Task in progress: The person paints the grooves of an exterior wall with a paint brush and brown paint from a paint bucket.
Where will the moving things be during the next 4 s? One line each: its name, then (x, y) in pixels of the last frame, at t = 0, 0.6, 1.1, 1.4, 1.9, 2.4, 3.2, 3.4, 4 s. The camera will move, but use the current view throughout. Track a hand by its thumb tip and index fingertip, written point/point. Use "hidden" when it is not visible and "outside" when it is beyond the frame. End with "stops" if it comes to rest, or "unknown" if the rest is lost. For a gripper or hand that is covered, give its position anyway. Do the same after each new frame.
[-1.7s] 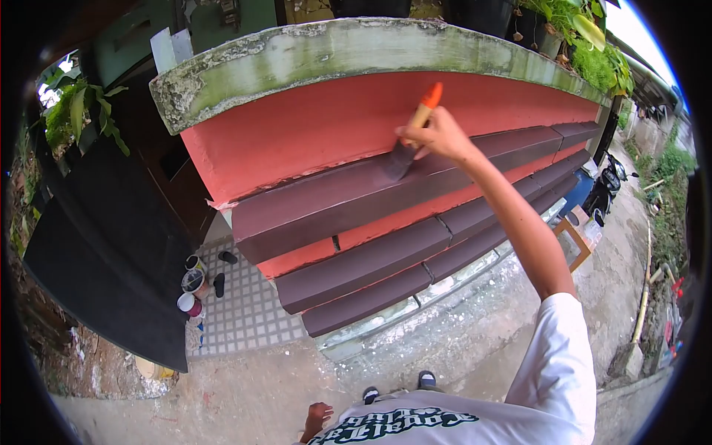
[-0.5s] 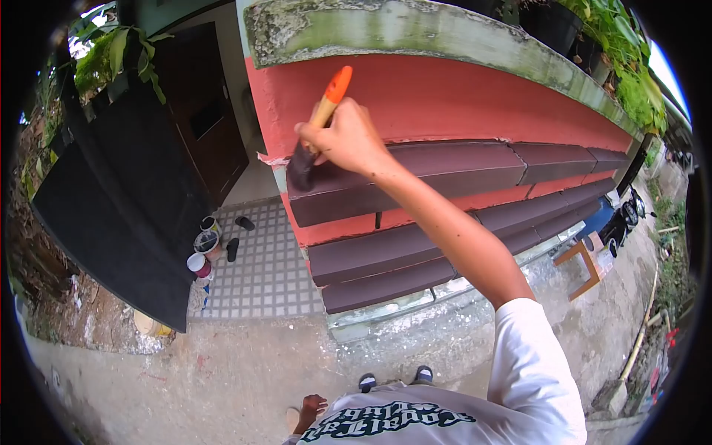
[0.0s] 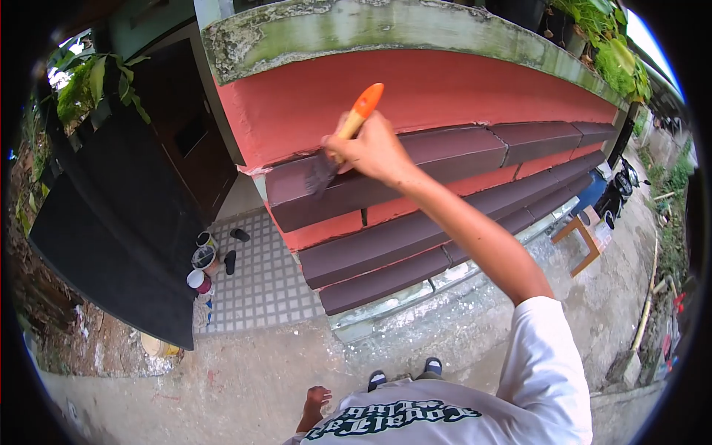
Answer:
paint brush with orange-tipped handle: (344, 136) (487, 111) (418, 102) (457, 106) (501, 100) (464, 109) (296, 126) (276, 130) (339, 130)
left hand: (324, 388)/(327, 389) (325, 387)/(327, 390) (334, 398)/(336, 399) (346, 394)/(348, 394) (373, 390)/(376, 390) (354, 395)/(358, 394) (309, 406)/(314, 405) (309, 405)/(314, 406) (305, 400)/(311, 400)
right hand: (329, 142)/(342, 146) (480, 112)/(490, 115) (410, 109)/(419, 113) (452, 107)/(456, 114) (499, 99)/(507, 98) (461, 113)/(468, 108) (290, 132)/(305, 132) (267, 130)/(281, 136) (327, 134)/(334, 139)

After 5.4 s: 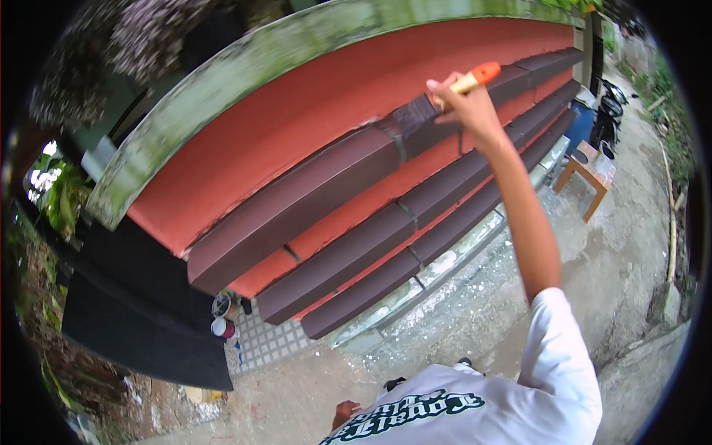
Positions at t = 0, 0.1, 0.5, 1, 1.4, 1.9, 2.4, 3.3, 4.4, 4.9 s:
paint brush with orange-tipped handle: (447, 96) (491, 136) (563, 294) (613, 267) (636, 230) (651, 188) (655, 154) (637, 130) (604, 154) (616, 136)
left hand: (359, 411)/(359, 403) (369, 406)/(368, 403) (405, 357)/(408, 361) (459, 315)/(460, 318) (498, 298)/(498, 301) (567, 218)/(568, 223) (578, 211)/(578, 216) (602, 148)/(603, 151) (628, 187)/(630, 191) (616, 188)/(616, 191)
right hand: (432, 85)/(443, 94) (486, 120)/(490, 134) (569, 282)/(565, 288) (619, 264)/(615, 264) (640, 227)/(637, 228) (655, 187)/(653, 187) (657, 152)/(655, 153) (638, 128)/(636, 130) (602, 152)/(600, 153) (617, 133)/(615, 135)

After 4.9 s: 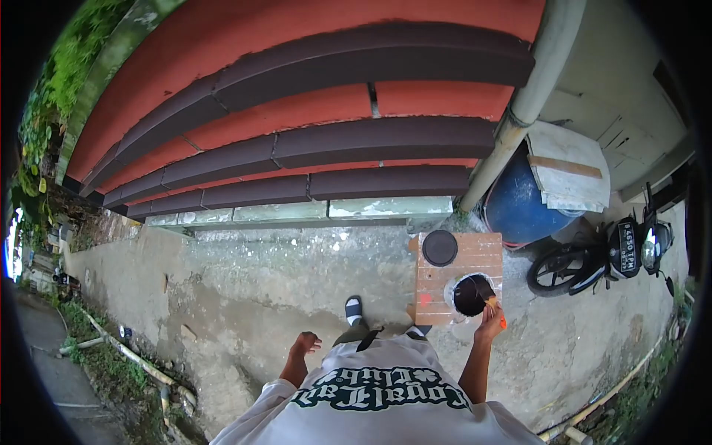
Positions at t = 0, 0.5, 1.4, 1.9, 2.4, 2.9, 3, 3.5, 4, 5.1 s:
paint brush with orange-tipped handle: (492, 305) (351, 211) (292, 186) (410, 180) (396, 174) (417, 176) (393, 183) (480, 180) (488, 176) (473, 175)
left hand: (315, 336)/(320, 340) (288, 309)/(293, 310) (267, 328)/(272, 328) (289, 322)/(294, 322) (309, 309)/(313, 310) (309, 303)/(315, 305) (311, 302)/(317, 305) (315, 312)/(319, 313) (313, 311)/(318, 312) (317, 306)/(320, 308)
right hand: (499, 306)/(497, 302) (352, 214)/(351, 206) (286, 194)/(285, 188) (405, 186)/(405, 179) (395, 184)/(393, 176) (411, 182)/(411, 174) (391, 194)/(390, 187) (474, 180)/(477, 173) (481, 180)/(482, 171) (471, 182)/(470, 174)

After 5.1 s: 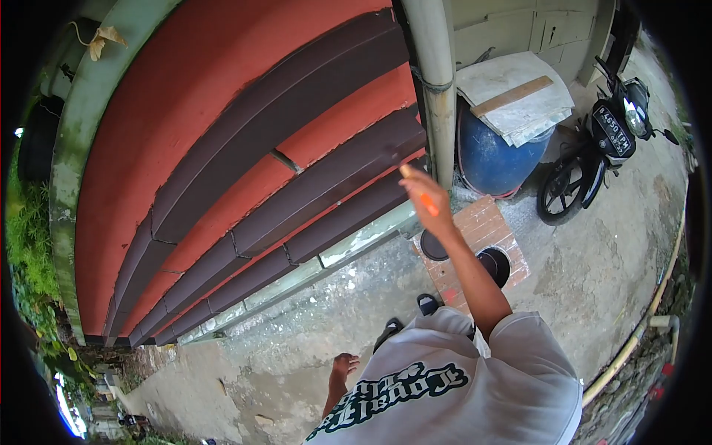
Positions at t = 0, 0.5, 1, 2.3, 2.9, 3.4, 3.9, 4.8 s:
paint brush with orange-tipped handle: (411, 180) (386, 209) (392, 201) (306, 247) (312, 241) (278, 268) (242, 290) (255, 289)
left hand: (349, 356)/(354, 356) (353, 358)/(356, 357) (347, 352)/(352, 351) (320, 379)/(326, 377) (306, 385)/(311, 383) (304, 389)/(308, 387) (308, 395)/(312, 392) (307, 396)/(312, 394)
right hand: (412, 188)/(406, 182) (388, 219)/(383, 214) (390, 210)/(385, 204) (305, 256)/(300, 251) (309, 245)/(307, 238) (277, 274)/(273, 268) (244, 295)/(239, 291) (253, 293)/(251, 288)

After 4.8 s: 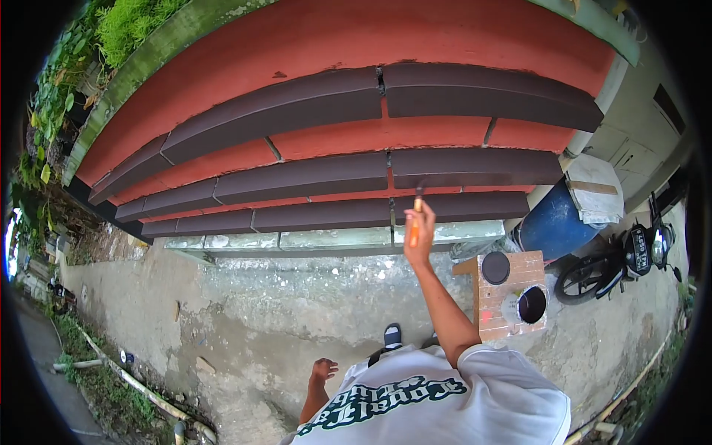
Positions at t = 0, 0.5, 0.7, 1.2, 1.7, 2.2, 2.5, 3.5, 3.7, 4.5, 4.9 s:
paint brush with orange-tipped handle: (416, 214) (425, 211) (391, 216) (452, 205) (494, 203) (477, 200) (510, 195) (570, 201) (567, 195) (567, 199) (556, 201)
left hand: (330, 361)/(334, 361) (328, 365)/(333, 364) (331, 369)/(335, 367) (333, 361)/(336, 360) (352, 354)/(356, 352) (383, 350)/(385, 349) (396, 331)/(399, 332) (402, 332)/(404, 334) (409, 332)/(412, 333) (412, 333)/(413, 333) (402, 330)/(404, 331)
right hand: (411, 216)/(409, 211) (417, 215)/(416, 210) (386, 224)/(383, 219) (445, 204)/(443, 200) (492, 208)/(490, 202) (473, 210)/(473, 203) (508, 203)/(508, 195) (568, 204)/(568, 198) (565, 198)/(566, 192) (562, 201)/(563, 196) (556, 205)/(555, 200)

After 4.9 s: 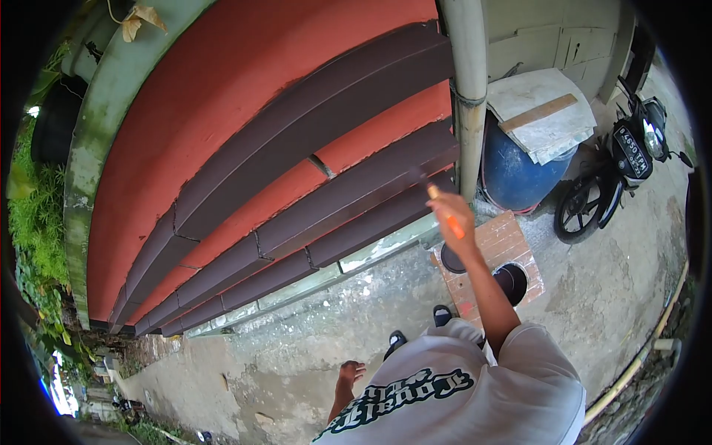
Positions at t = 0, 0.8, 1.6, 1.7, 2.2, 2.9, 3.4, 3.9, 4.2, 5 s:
paint brush with orange-tipped handle: (438, 202) (484, 190) (424, 218) (402, 222) (343, 254) (279, 286) (256, 301) (314, 272) (263, 301) (292, 284)
left hand: (357, 364)/(361, 363) (357, 363)/(361, 363) (346, 375)/(351, 373) (342, 378)/(348, 376) (323, 387)/(328, 385) (317, 404)/(322, 402) (318, 403)/(322, 401) (317, 400)/(322, 398) (319, 401)/(323, 399) (331, 398)/(335, 395)
right hand: (440, 208)/(435, 203) (474, 190)/(473, 182) (417, 225)/(414, 219) (397, 229)/(395, 223) (341, 259)/(338, 253) (280, 293)/(276, 287) (257, 308)/(255, 304) (310, 278)/(309, 268) (263, 308)/(260, 303) (295, 292)/(291, 287)

